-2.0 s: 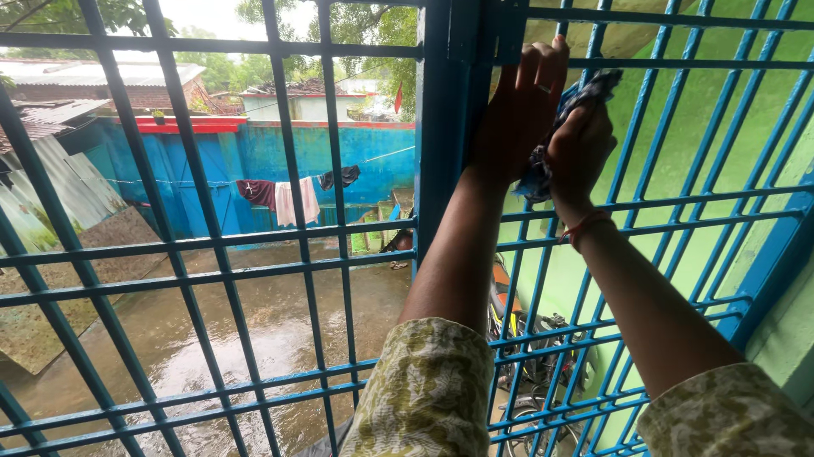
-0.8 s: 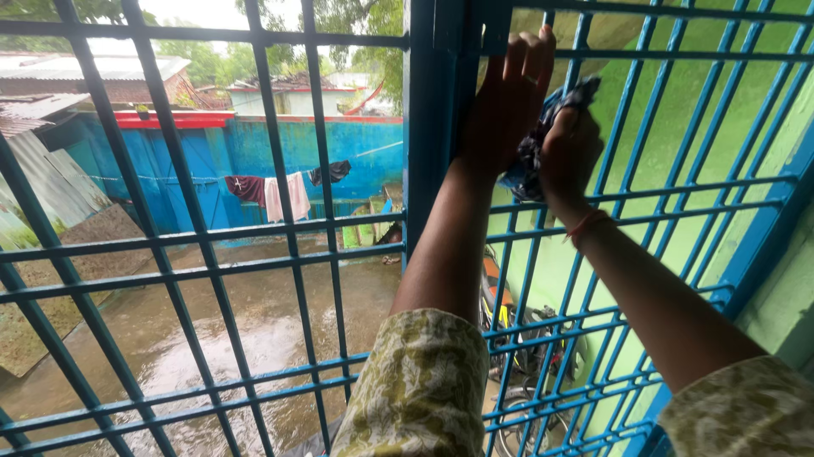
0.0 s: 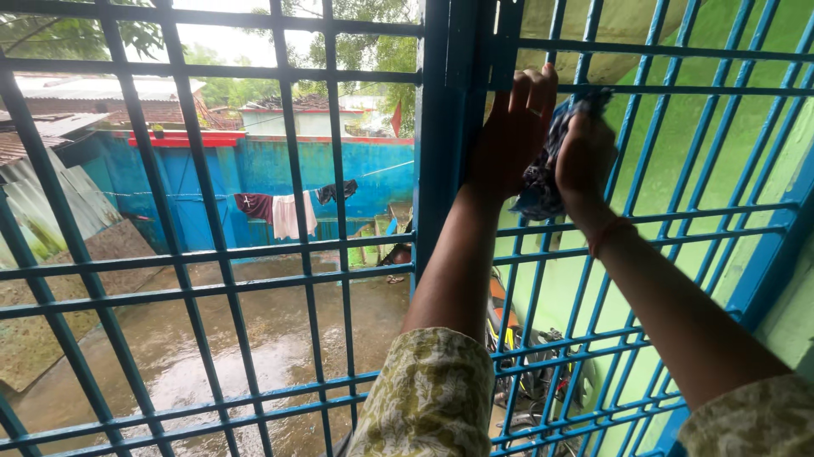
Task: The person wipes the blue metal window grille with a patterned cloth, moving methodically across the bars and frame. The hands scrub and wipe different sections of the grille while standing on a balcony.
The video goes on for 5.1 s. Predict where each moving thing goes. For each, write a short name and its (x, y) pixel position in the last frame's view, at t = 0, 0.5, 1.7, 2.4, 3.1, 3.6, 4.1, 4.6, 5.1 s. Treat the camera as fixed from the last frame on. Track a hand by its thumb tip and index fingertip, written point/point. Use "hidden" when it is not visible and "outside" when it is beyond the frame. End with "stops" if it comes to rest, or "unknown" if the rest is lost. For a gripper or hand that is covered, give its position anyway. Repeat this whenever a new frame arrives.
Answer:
blue patterned cloth: (555, 146) (549, 158) (546, 165) (545, 168) (533, 177) (557, 154) (551, 147) (548, 141) (552, 138)
left hand: (523, 131)/(544, 65) (528, 119)/(543, 62) (528, 126)/(543, 61) (529, 122)/(542, 62) (506, 154)/(530, 86) (563, 145)/(564, 74) (533, 143)/(536, 87) (526, 139)/(527, 97) (522, 137)/(516, 112)
right hand: (588, 112)/(572, 133) (576, 134)/(557, 159) (564, 149)/(554, 159) (566, 151)/(552, 173) (550, 166)/(542, 176) (547, 164)/(582, 145) (540, 163)/(544, 146) (520, 163)/(523, 144) (524, 158)/(536, 137)

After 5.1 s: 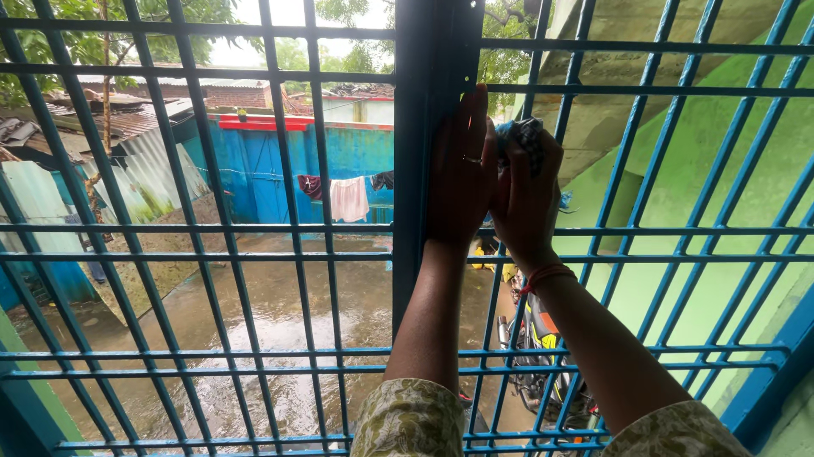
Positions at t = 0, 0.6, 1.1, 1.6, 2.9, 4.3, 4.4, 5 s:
blue patterned cloth: (523, 143) (520, 106) (508, 155) (507, 165) (500, 117) hidden hidden hidden
left hand: (490, 141)/(483, 114) (492, 148)/(489, 102) (504, 159)/(484, 175) (502, 161)/(481, 174) (494, 163)/(497, 113) (503, 191)/(480, 216) (505, 188)/(492, 205) (506, 196)/(476, 217)
right hand: (491, 164)/(506, 142) (499, 112)/(512, 103) (482, 174)/(492, 162) (490, 193)/(487, 164) (499, 120)/(519, 122) (485, 195)/(508, 189) (480, 196)/(509, 191) (489, 205)/(500, 194)

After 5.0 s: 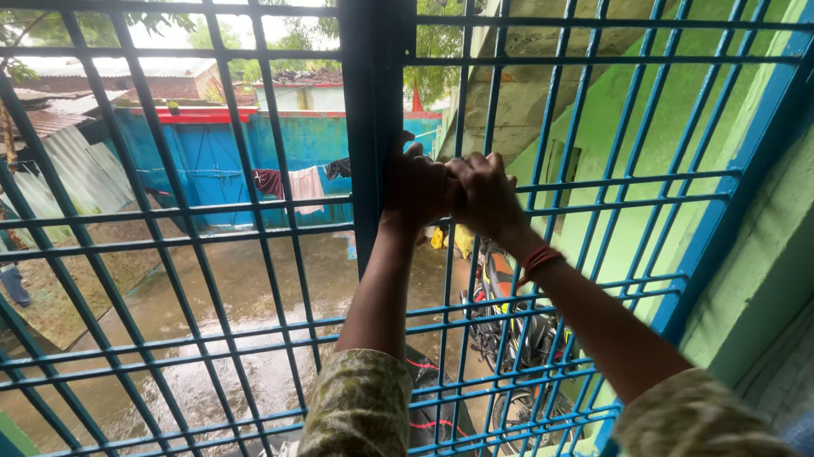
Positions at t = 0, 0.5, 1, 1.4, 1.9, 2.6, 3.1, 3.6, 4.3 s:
blue patterned cloth: hidden hidden hidden hidden hidden (445, 175) (450, 172) (441, 162) (456, 188)
left hand: (456, 172)/(432, 194) (442, 158)/(435, 141) (456, 153)/(437, 165) (456, 157)/(436, 177) (439, 146)/(432, 169) (441, 147)/(422, 163) (450, 161)/(428, 154) (450, 164)/(422, 162) (434, 164)/(427, 168)
right hand: (441, 182)/(450, 172) (417, 198)/(426, 176) (403, 198)/(419, 180) (427, 203)/(426, 185) (419, 186)/(434, 192) (428, 190)/(433, 192) (460, 178)/(459, 172) (426, 162)/(444, 136) (448, 203)/(462, 191)

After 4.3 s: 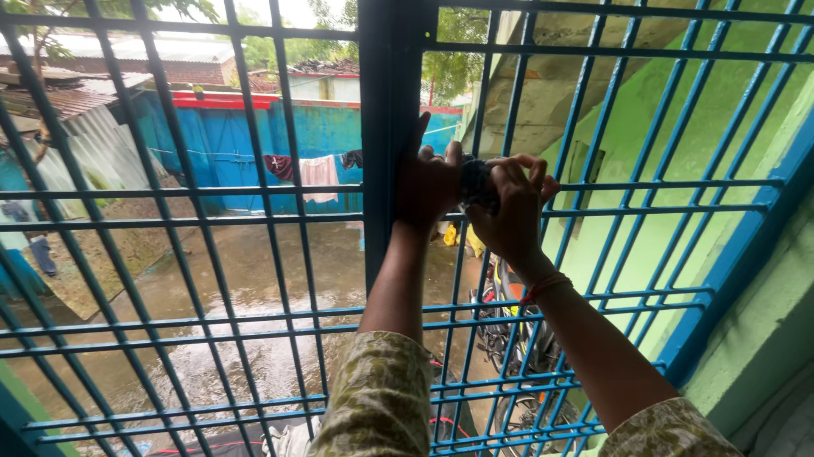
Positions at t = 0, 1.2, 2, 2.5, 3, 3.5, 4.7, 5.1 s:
blue patterned cloth: (478, 183) (474, 186) (531, 108) (502, 84) (490, 132) (501, 81) (504, 86) (497, 133)
left hand: (457, 156)/(449, 160) (459, 169)/(452, 166) (474, 195)/(451, 178) (480, 188)/(453, 184) (473, 191)/(454, 185) (483, 192)/(457, 190) (474, 193)/(457, 189) (473, 194)/(456, 191)
right hand: (469, 199)/(485, 187) (462, 187)/(475, 184) (528, 131)/(547, 111) (497, 108)/(515, 78) (489, 154)/(500, 124) (501, 100)/(515, 72) (498, 102)/(516, 75) (488, 147)/(508, 122)

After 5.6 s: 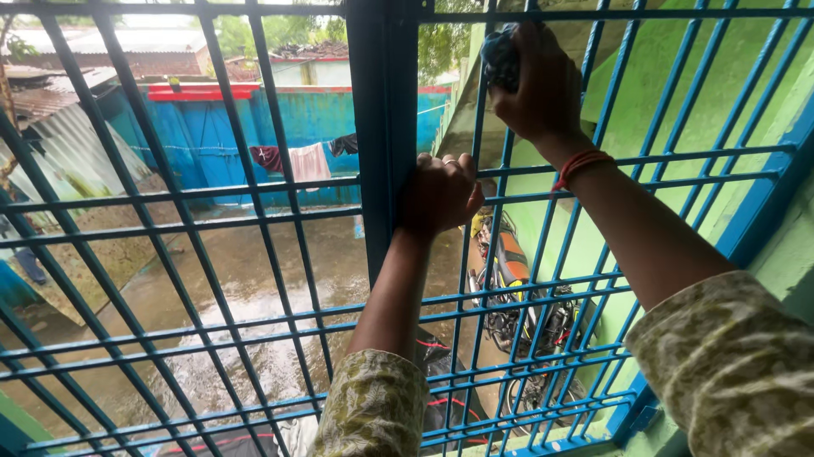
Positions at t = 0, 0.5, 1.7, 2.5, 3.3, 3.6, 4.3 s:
blue patterned cloth: (501, 58) (495, 121) (509, 45) (594, 39) (554, 38) (566, 47) (575, 53)
left hand: (472, 182)/(454, 183) (473, 181)/(454, 181) (474, 182)/(454, 186) (481, 171)/(469, 137) (503, 156)/(478, 139) (504, 159)/(474, 154) (505, 163)/(475, 156)
right hand: (494, 79)/(514, 41) (488, 141)/(510, 103) (500, 70)/(513, 44) (560, 68)/(606, 31) (556, 59)/(566, 43) (557, 71)/(569, 58) (571, 46)/(602, 34)

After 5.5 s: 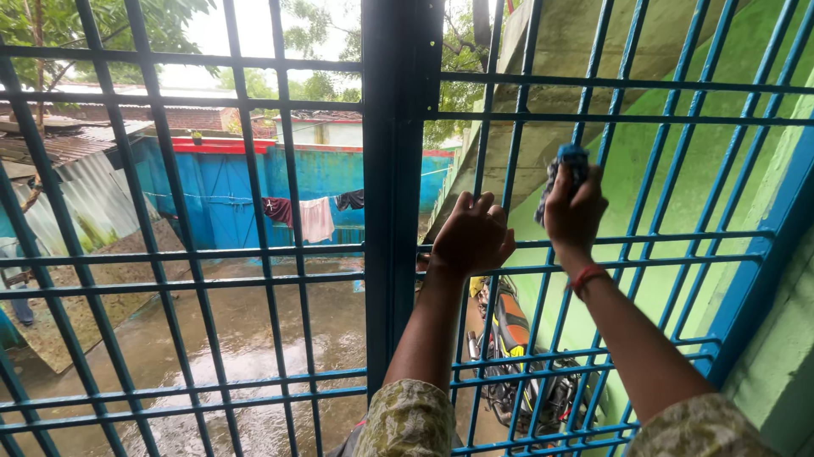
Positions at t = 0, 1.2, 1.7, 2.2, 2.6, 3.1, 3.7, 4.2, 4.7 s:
blue patterned cloth: (565, 170) (566, 175) (568, 149) (560, 178) (569, 148) (563, 171) (538, 214) (571, 228) (539, 231)
left hand: (511, 232)/(484, 226) (511, 232)/(488, 221) (512, 238)/(485, 231) (511, 233)/(484, 226) (512, 234)/(486, 227) (511, 233)/(485, 226) (508, 229)/(493, 225) (500, 224)/(490, 229) (478, 203)/(477, 187)
right hand: (566, 169)/(572, 171) (562, 171)/(574, 169) (562, 145)/(582, 138) (557, 177)/(569, 172) (568, 141)/(576, 140) (559, 169)/(570, 168) (522, 231)/(536, 209) (496, 224)/(510, 233) (512, 244)/(532, 237)

